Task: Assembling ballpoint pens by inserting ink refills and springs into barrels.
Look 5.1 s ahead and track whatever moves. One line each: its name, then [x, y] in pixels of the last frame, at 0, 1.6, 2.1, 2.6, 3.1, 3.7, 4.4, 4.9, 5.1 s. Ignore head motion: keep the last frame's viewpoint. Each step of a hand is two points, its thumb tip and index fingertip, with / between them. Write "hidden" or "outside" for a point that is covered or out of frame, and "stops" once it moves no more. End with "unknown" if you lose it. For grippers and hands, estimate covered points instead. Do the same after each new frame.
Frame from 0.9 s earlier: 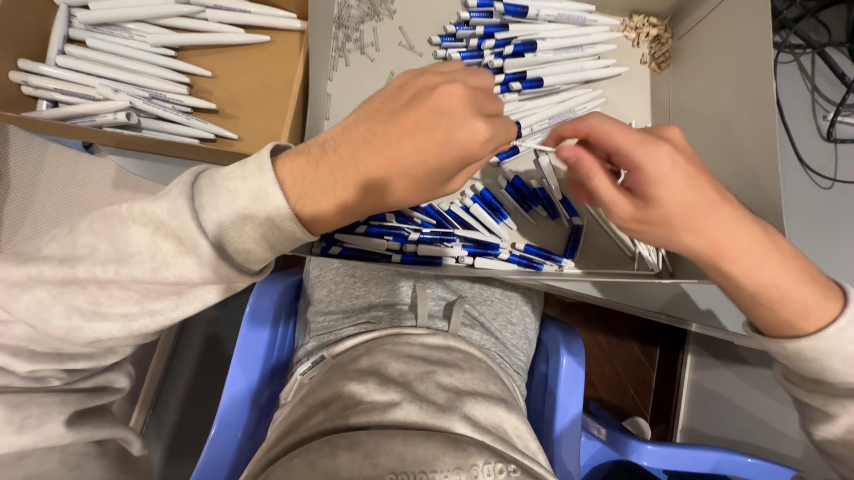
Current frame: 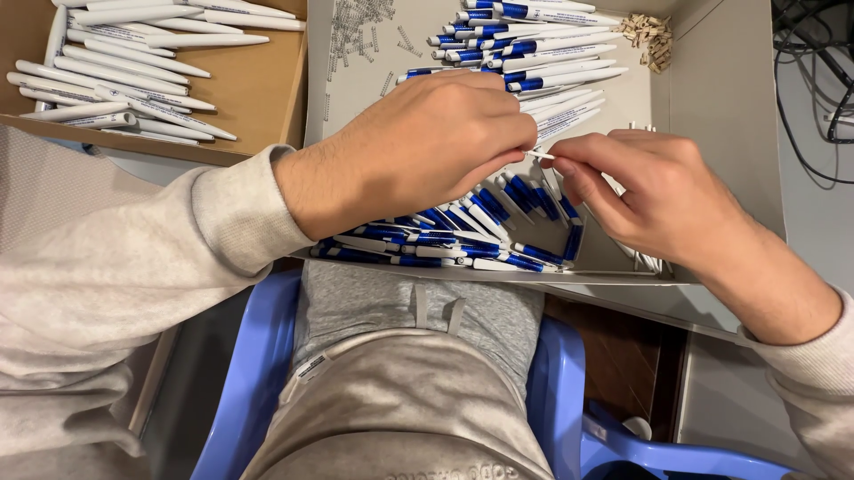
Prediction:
thin white ink refill: [547, 156] [564, 148] [565, 139] [658, 21] [607, 87] [600, 97] [596, 89] [568, 101] [564, 108]
white pen barrel: hidden hidden hidden outside [480, 26] [489, 55] [507, 109] [512, 113] [511, 120]
small metal spring: [530, 152] [523, 131] [536, 115] outside hidden hidden hidden hidden hidden
left hand: [525, 151]/[499, 152] [213, 41]/[224, 27] unknown
right hand: [565, 166]/[553, 160] [565, 150]/[556, 142] [571, 147]/[566, 139] [663, 54]/[645, 63] [608, 89]/[591, 95] [584, 93]/[576, 98] [601, 88]/[565, 63] [578, 88]/[582, 94] [577, 94]/[576, 100]

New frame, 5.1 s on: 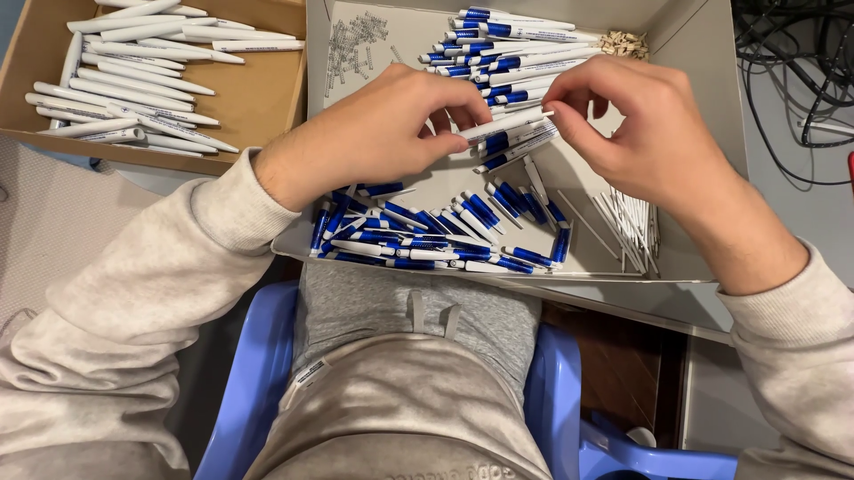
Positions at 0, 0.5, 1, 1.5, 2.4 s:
white pen barrel: [496, 127] [477, 110] [473, 116] [477, 121] [484, 118]
blue pen top with white clip: [535, 179] [536, 178] [561, 125] [565, 92] [573, 93]
left hand: [468, 142]/[487, 131] [467, 144]/[521, 61] [454, 148]/[508, 94] [463, 149]/[520, 89] [462, 138]/[490, 122]
right hand: [558, 101]/[557, 107] [529, 178]/[548, 178] [567, 136]/[568, 140] [564, 105]/[569, 86] [570, 107]/[563, 88]

